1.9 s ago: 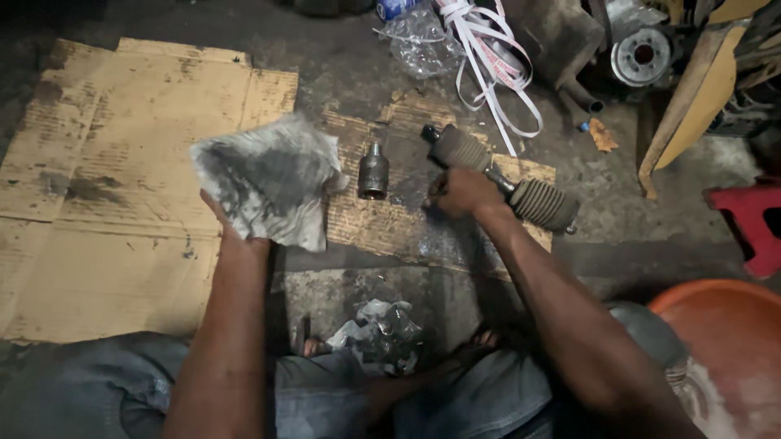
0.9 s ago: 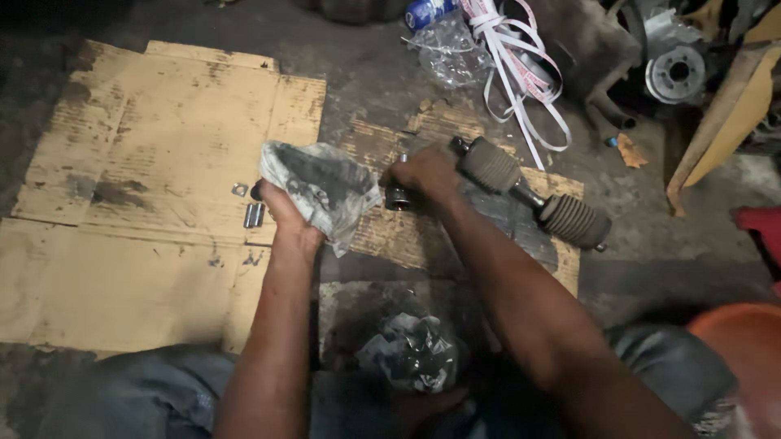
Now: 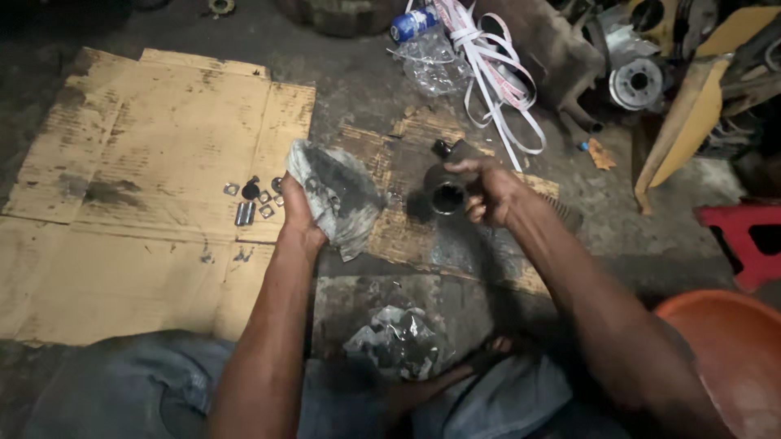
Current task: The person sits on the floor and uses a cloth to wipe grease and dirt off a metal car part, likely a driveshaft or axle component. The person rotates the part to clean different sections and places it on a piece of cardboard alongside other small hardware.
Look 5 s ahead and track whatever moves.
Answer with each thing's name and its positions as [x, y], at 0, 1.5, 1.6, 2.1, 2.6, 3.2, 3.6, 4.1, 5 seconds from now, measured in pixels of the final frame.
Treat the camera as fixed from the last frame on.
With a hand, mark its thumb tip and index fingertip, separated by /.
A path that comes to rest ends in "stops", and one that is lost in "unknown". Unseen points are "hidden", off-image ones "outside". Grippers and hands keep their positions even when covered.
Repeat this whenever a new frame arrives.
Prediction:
grease-stained grey cloth: [336, 195] [335, 196] [335, 194] [332, 195] [350, 200] [342, 199] [338, 196] [316, 183] [321, 189]
cylindrical metal axle joint housing: [448, 193] [443, 207] stops
left hand: [296, 153]/[330, 148] [296, 154]/[328, 149] [294, 152]/[326, 148] [293, 153]/[327, 146] [310, 162]/[349, 159] [297, 181]/[325, 165] [307, 165]/[341, 164] [265, 156]/[291, 159] [293, 146]/[324, 153]
right hand: [454, 164]/[453, 181] [436, 225]/[455, 196] [437, 224]/[454, 196] [444, 235]/[465, 215] [462, 212]/[441, 147] [374, 244]/[362, 224] [385, 221]/[378, 202] [409, 217]/[408, 211] [441, 214]/[461, 200]

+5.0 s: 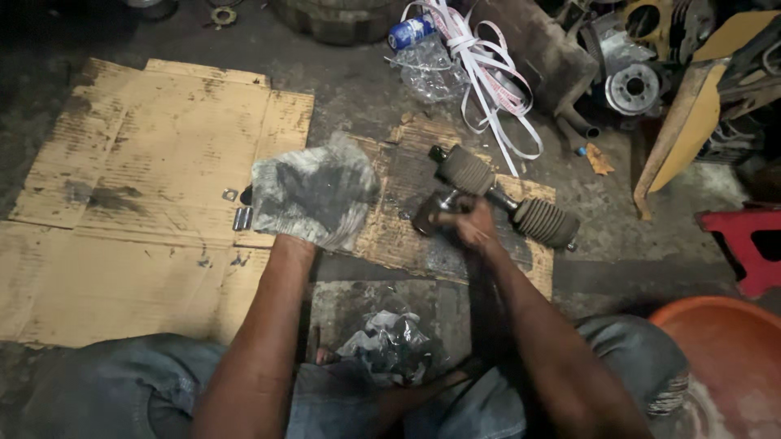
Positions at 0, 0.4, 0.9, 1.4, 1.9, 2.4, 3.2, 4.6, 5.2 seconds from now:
grease-stained grey cloth: [315, 195] [333, 200] [386, 236] [404, 224] [376, 223] [394, 224] [374, 222] stops
cylindrical metal axle joint housing: [437, 212] [433, 202] [362, 198] [371, 207] hidden hidden hidden [387, 238] [390, 234]
left hand: [286, 152]/[318, 159] [304, 155]/[338, 165] [330, 155]/[363, 170] [344, 180]/[362, 183] [355, 184]/[376, 183] [376, 187]/[405, 194] [338, 201]/[375, 190] [360, 189]/[387, 192] [365, 189]/[389, 188]
right hand: [436, 219]/[456, 204] [446, 185]/[452, 197] [435, 196]/[431, 190] [429, 192]/[425, 197] [419, 195]/[428, 176] [397, 200]/[404, 197] [388, 202]/[384, 210] [378, 224]/[378, 220] [388, 205]/[394, 204]

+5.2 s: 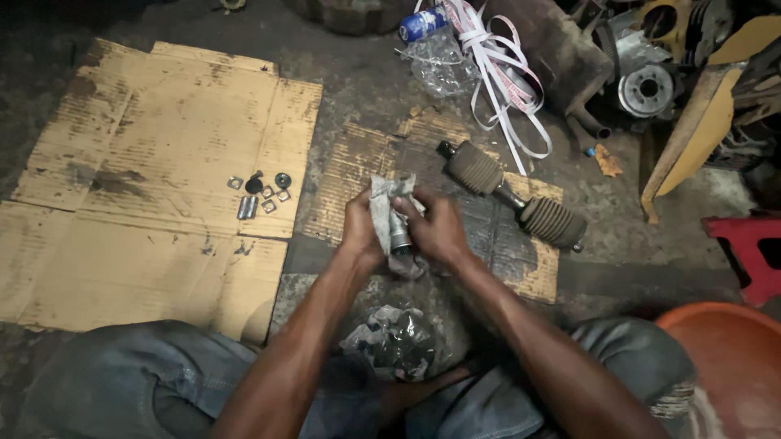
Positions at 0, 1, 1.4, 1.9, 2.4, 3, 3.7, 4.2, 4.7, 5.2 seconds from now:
grease-stained grey cloth: [387, 217] [389, 219] [388, 216] [392, 220] [422, 224] [399, 213] [393, 214] [401, 220] [403, 207] [396, 206]
cylindrical metal axle joint housing: [399, 232] hidden hidden hidden [399, 206] hidden hidden [409, 235] [405, 233] [400, 230]
left hand: [375, 185]/[400, 185] [373, 181]/[388, 189] [370, 176]/[390, 186] [366, 168]/[393, 180] [373, 172]/[415, 182] [390, 191]/[406, 196] [383, 186]/[403, 187] [382, 188]/[411, 192] [382, 183]/[410, 184] [370, 173]/[412, 183]
right hand: [398, 202]/[404, 201] [402, 222]/[404, 226] [387, 240]/[403, 198] [392, 229]/[392, 197] [418, 207]/[418, 185] [404, 204]/[429, 192] [395, 205]/[401, 181] [407, 203]/[401, 192] [395, 213]/[403, 185] [388, 203]/[401, 178]

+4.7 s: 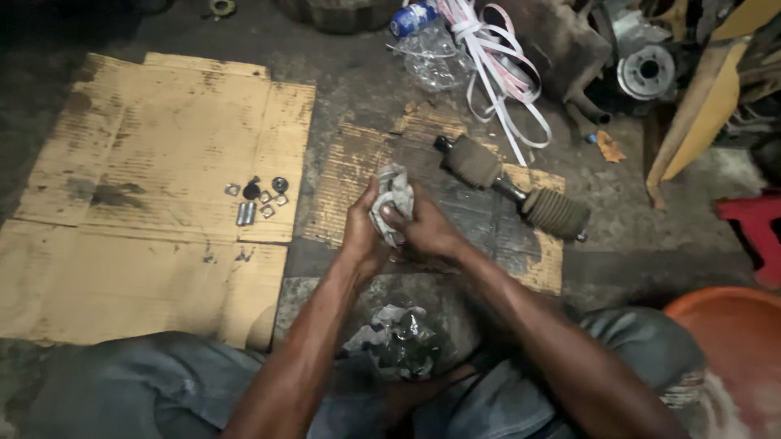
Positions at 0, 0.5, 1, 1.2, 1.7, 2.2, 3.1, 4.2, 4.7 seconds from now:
grease-stained grey cloth: [392, 204] [384, 202] [398, 206] [394, 212] [386, 217] [403, 208] [382, 228] [389, 220] [432, 209]
cylindrical metal axle joint housing: [396, 229] [390, 227] [383, 213] [396, 223] [391, 221] [385, 218] [377, 204] [388, 202] [387, 215]
left hand: [369, 180]/[398, 180] [356, 171]/[399, 179] [353, 172]/[398, 180] [361, 180]/[401, 182] [349, 171]/[383, 183] [352, 170]/[396, 180] [355, 169]/[382, 177] [379, 177]/[398, 175] [352, 166]/[397, 181]
right hand: [384, 210]/[392, 181] [376, 200]/[389, 174] [390, 197]/[382, 191] [390, 197]/[391, 185] [384, 222]/[371, 185] [408, 210]/[397, 189] [380, 199]/[394, 192] [404, 187]/[408, 191] [430, 171]/[438, 183]

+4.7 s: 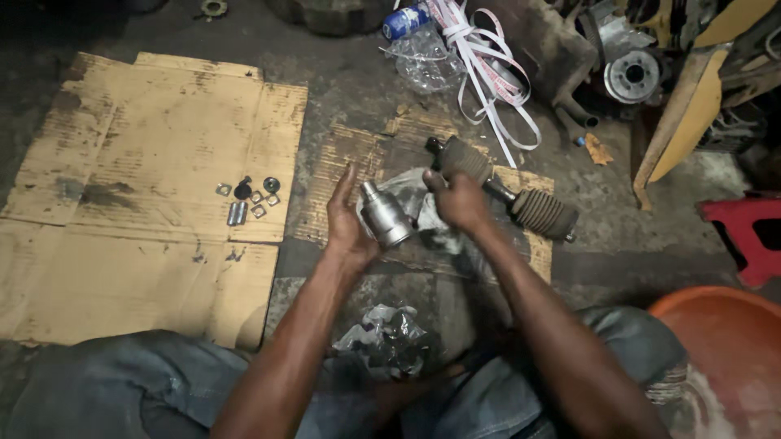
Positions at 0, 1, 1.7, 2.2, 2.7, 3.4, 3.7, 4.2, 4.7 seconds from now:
grease-stained grey cloth: [430, 210] [387, 206] [417, 190] [466, 155] [370, 229] [477, 154] [365, 235] [369, 216] [388, 209]
cylindrical metal axle joint housing: [384, 216] [366, 205] [374, 209] [371, 223] [368, 222] [365, 220] [371, 229] [380, 243] [384, 241]
left hand: [350, 168]/[394, 182] [362, 177]/[374, 174] [366, 182]/[374, 180] [371, 189]/[377, 191] [350, 174]/[379, 180] [330, 190]/[394, 163] [351, 180]/[396, 185] [343, 177]/[391, 193] [366, 185]/[400, 195]
right hand: [427, 173]/[436, 184] [388, 233]/[388, 183] [434, 193]/[428, 169] [516, 143]/[507, 138] [372, 231]/[374, 198] [500, 127]/[518, 112] [367, 227]/[380, 200] [374, 214]/[379, 198] [391, 205]/[383, 196]

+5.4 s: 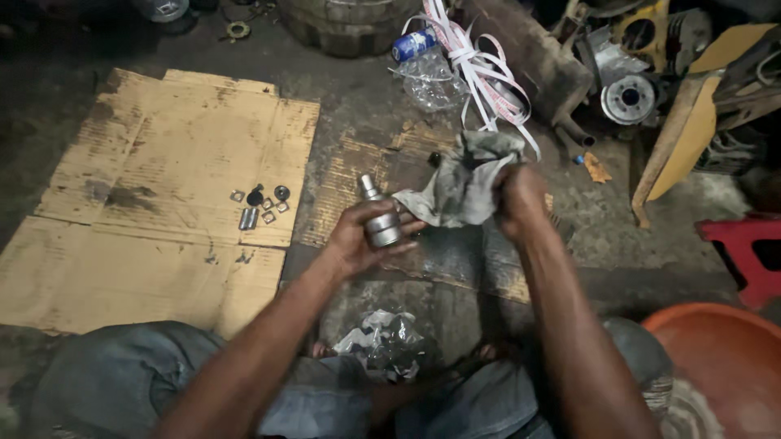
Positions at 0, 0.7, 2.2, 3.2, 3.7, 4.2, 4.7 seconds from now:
grease-stained grey cloth: [470, 180] [379, 227] [372, 240] [451, 197] [389, 222] [445, 231] [440, 207]
cylindrical metal axle joint housing: [379, 216] [360, 207] hidden [379, 212] [394, 212] [409, 212] [380, 200]
left hand: [387, 203]/[402, 195] [353, 226]/[391, 215] [376, 238]/[373, 223] [371, 225]/[380, 203] [379, 227]/[380, 200] [405, 233]/[405, 182] [405, 227]/[384, 160]
right hand: [497, 173]/[490, 165] [384, 228]/[379, 213] [398, 243]/[390, 215] [477, 180]/[476, 163] [400, 217]/[402, 194] [452, 232]/[454, 223] [454, 191]/[435, 169]

